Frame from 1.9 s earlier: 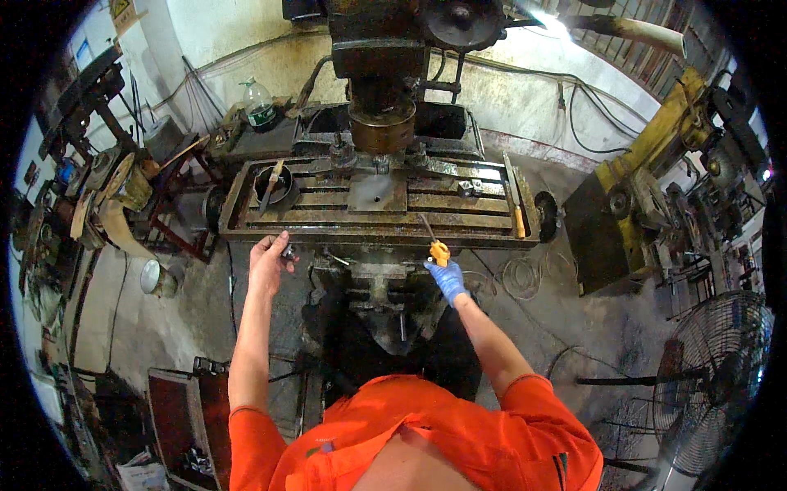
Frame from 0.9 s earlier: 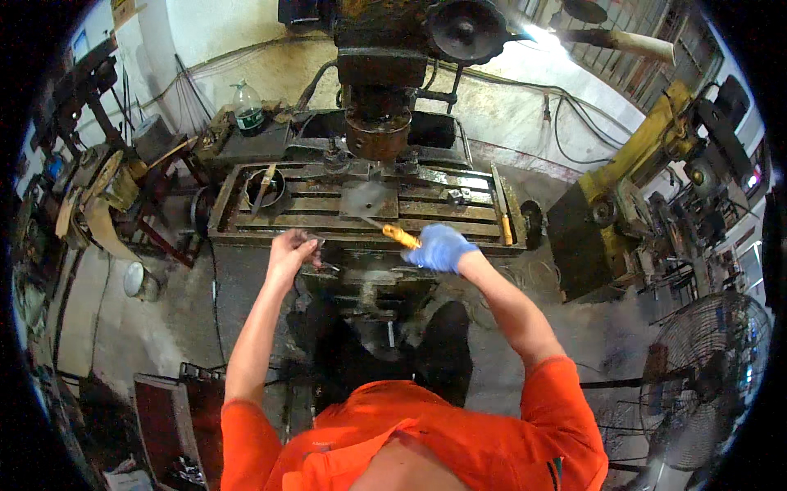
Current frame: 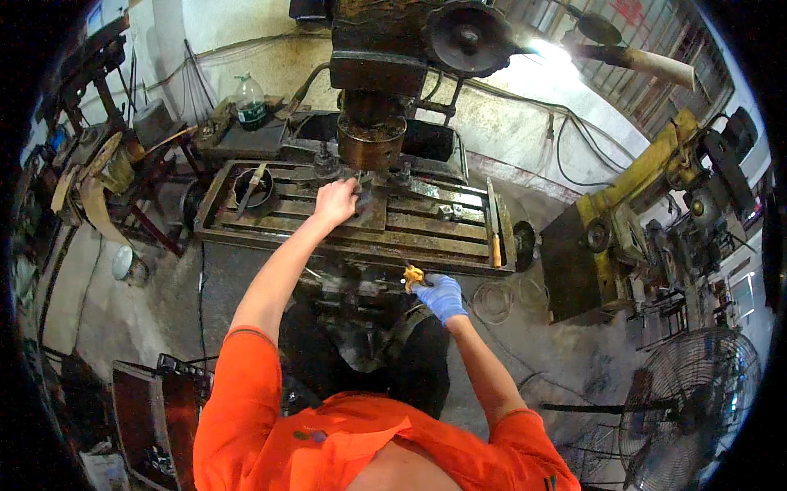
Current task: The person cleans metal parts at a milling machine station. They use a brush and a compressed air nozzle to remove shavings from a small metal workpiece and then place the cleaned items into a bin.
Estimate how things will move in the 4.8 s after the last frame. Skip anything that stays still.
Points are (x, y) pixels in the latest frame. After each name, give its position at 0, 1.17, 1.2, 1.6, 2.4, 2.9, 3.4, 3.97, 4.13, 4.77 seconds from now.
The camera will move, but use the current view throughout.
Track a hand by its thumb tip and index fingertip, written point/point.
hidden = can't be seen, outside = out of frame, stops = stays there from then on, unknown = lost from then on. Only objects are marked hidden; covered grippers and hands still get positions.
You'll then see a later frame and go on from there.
wooden-handled brush: (251, 188) (251, 188) (251, 188) (251, 188) (314, 187) (350, 185) (355, 199) (352, 199) (359, 198) (358, 189)
long machine feed lever: (621, 56) (554, 128) (555, 133) (553, 134) (558, 134) (554, 141) (547, 148) (540, 150) (549, 150) (563, 140)
left hand: (357, 198)/(356, 186) (366, 188)/(354, 185) (367, 187)/(355, 185) (352, 185)/(349, 176) (299, 195)/(302, 192) (342, 189)/(341, 186) (337, 206)/(338, 202) (336, 209)/(336, 202) (342, 208)/(342, 201) (342, 203)/(338, 194)
right hand: (415, 287)/(427, 280) (641, 206)/(619, 189) (636, 210)/(615, 195) (619, 216)/(598, 201) (632, 211)/(605, 201) (622, 222)/(594, 210) (600, 229)/(575, 219) (591, 232)/(566, 210) (597, 234)/(575, 207) (613, 205)/(607, 185)

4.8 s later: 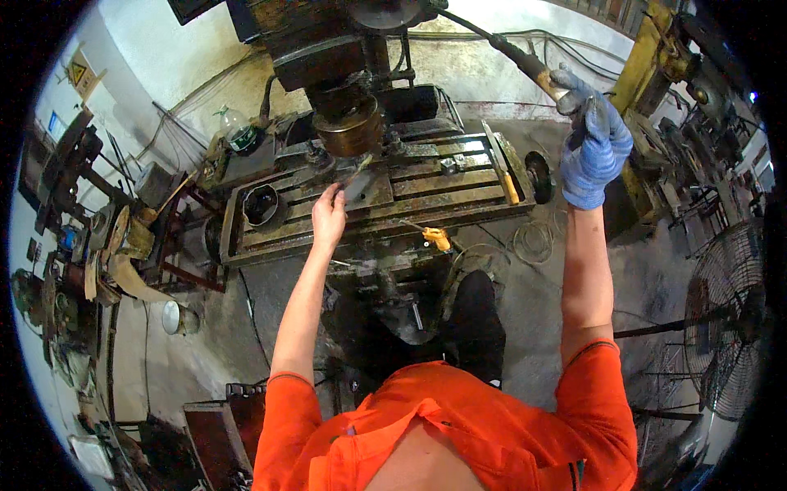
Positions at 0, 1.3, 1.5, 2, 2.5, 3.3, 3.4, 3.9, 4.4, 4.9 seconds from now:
yellow compressed air gun: (434, 236) (434, 236) (434, 236) (455, 221) (379, 173) (370, 306) (361, 317) (357, 314) (366, 313) (355, 323)
wooden-handled brush: (353, 173) (251, 195) (254, 207) stops
long machine feed lever: (516, 55) outside stops
small metal workpiece: hidden hidden hidden hidden hidden (316, 292) (304, 313) (235, 482) hidden hidden
small metal workpiece: hidden hidden hidden hidden hidden hidden hidden hidden (237, 477) (261, 316)
left hand: (343, 192)/(338, 184) (254, 213)/(249, 205) (268, 223)/(257, 211) (239, 273)/(231, 266) (252, 299)/(246, 293) (307, 283)/(315, 278) (292, 307)/(298, 301) (229, 479)/(225, 484) (232, 475)/(231, 478) (258, 317)/(257, 312)
right hand: (591, 102)/(578, 84) (519, 188)/(522, 179) (462, 245)/(466, 236) (435, 242)/(448, 221) (394, 187)/(406, 183) (382, 320)/(395, 310) (377, 335)/(390, 321) (373, 334)/(378, 318) (381, 333)/(386, 316) (374, 336)/(389, 322)

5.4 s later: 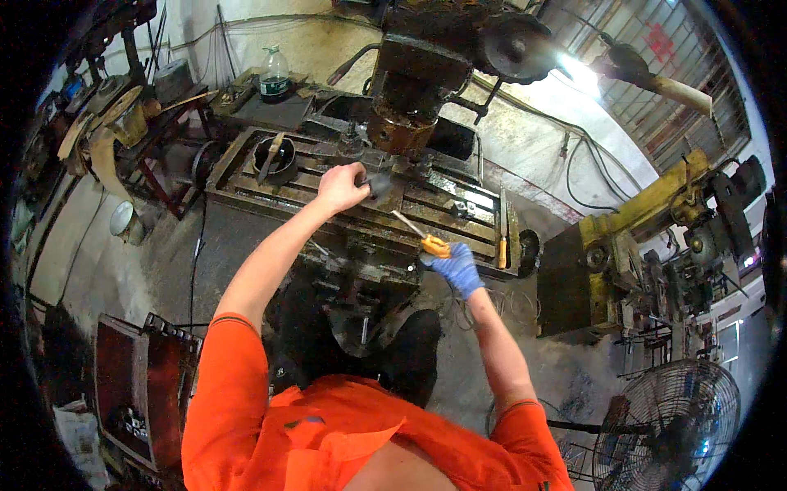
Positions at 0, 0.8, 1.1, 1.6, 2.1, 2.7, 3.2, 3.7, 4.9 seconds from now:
yellow compressed air gun: (432, 244) (417, 263) stops
long machine feed lever: (652, 83) (652, 83) (652, 83) (586, 141) (585, 146) (576, 156) (568, 159) (575, 173) (597, 150)
small metal workpiece: (365, 183) (379, 164) (377, 163) (379, 167) (378, 167) (352, 174) (193, 226) (110, 300) hidden
left hand: (361, 187)/(355, 179) (381, 173)/(377, 164) (377, 170)/(369, 157) (378, 171)/(364, 170) (379, 171)/(369, 166) (348, 182)/(348, 163) (199, 230)/(199, 217) (116, 305)/(113, 296) (131, 412)/(127, 412)
right hand: (420, 258)/(426, 254) (462, 289)/(468, 284) (618, 170)/(623, 155) (641, 216)/(627, 198) (640, 221)/(619, 200) (621, 232)/(602, 205) (605, 238)/(584, 223) (582, 223)/(592, 215) (631, 198)/(637, 185)

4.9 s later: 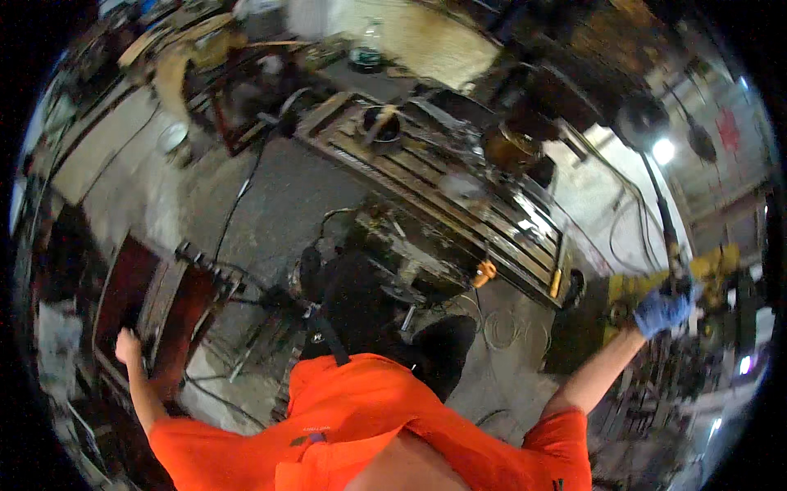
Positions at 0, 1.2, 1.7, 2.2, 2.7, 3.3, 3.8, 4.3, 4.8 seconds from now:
yellow compressed air gun: (486, 270) (485, 268) (500, 238) (488, 205) (505, 266) (484, 270) stops
long machine feed lever: (668, 225) (716, 195) (716, 195) (716, 195) (716, 195) (716, 195) (716, 195) (682, 212) (672, 216)
small metal workpiece: hidden (319, 202) (330, 240) (302, 231) (442, 189) (462, 178) (476, 169) stops
left hand: (131, 334)/(127, 332) (312, 192)/(320, 184) (318, 231)/(331, 223) (301, 224)/(305, 222) (444, 201)/(437, 195) (458, 183)/(462, 174) (472, 175)/(465, 161) (470, 174)/(459, 163) (471, 174)/(466, 164)
right hand: (680, 272)/(686, 262) (467, 275)/(470, 277) (489, 259)/(505, 257) (485, 224)/(494, 230) (492, 290)/(500, 287) (477, 277)/(484, 275) (597, 281)/(600, 274) (714, 296)/(704, 272) (692, 289)/(680, 272)

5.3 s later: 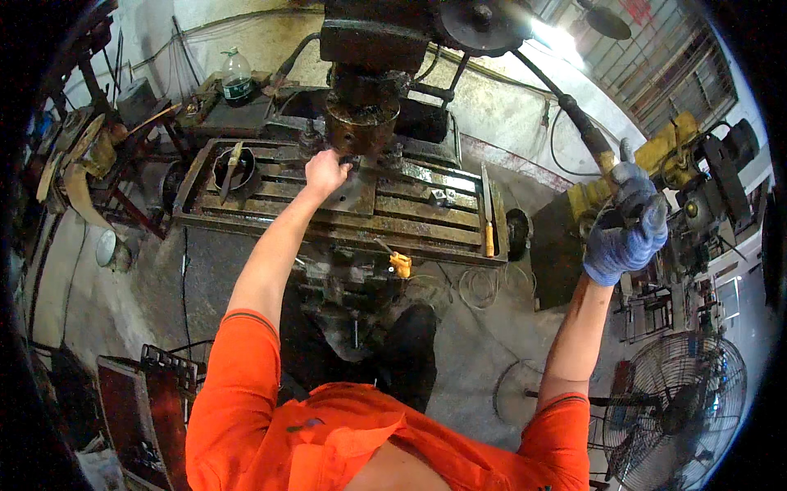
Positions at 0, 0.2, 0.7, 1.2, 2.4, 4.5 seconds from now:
wooden-handled brush: (230, 171) (230, 171) (231, 168) (293, 167) (337, 187) (290, 157)
long machine feed lever: (583, 123) (574, 133) (572, 130) (573, 130) (555, 146) (650, 61)
left hand: (349, 166)/(342, 156) (347, 166)/(343, 154) (235, 188)/(222, 162) (269, 177)/(273, 173) (317, 191)/(320, 187) (271, 179)/(272, 167)
right hand: (644, 214)/(621, 187) (635, 213)/(607, 218) (642, 219)/(610, 208) (639, 214)/(613, 190) (600, 232)/(572, 219) (719, 81)/(710, 64)

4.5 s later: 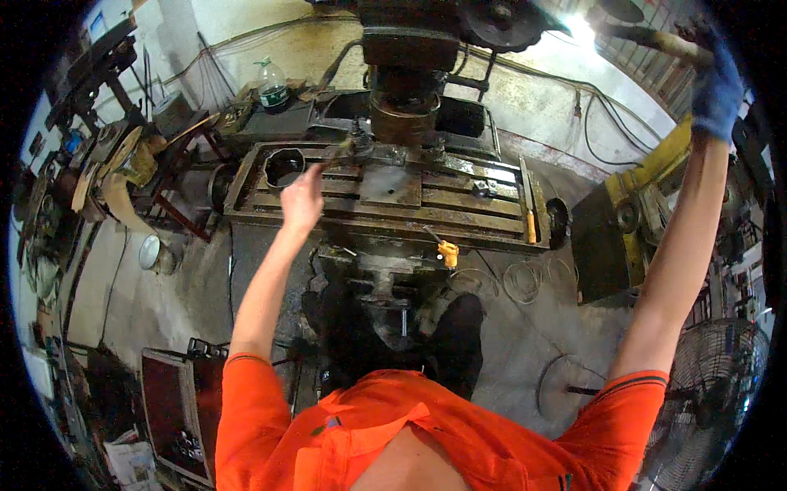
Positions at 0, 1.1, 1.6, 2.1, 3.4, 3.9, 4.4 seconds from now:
yellow compressed air gun: (448, 250) (442, 248) (447, 248) (446, 248) (446, 248) (446, 248) (425, 222)
wooden-handled brush: (333, 157) (282, 172) stops
left hand: (317, 178)/(317, 166) (281, 430)/(280, 428) (245, 397)/(246, 395) (250, 407)/(250, 405) (233, 395)/(232, 392) (236, 394)/(234, 392) (243, 401)/(241, 399)

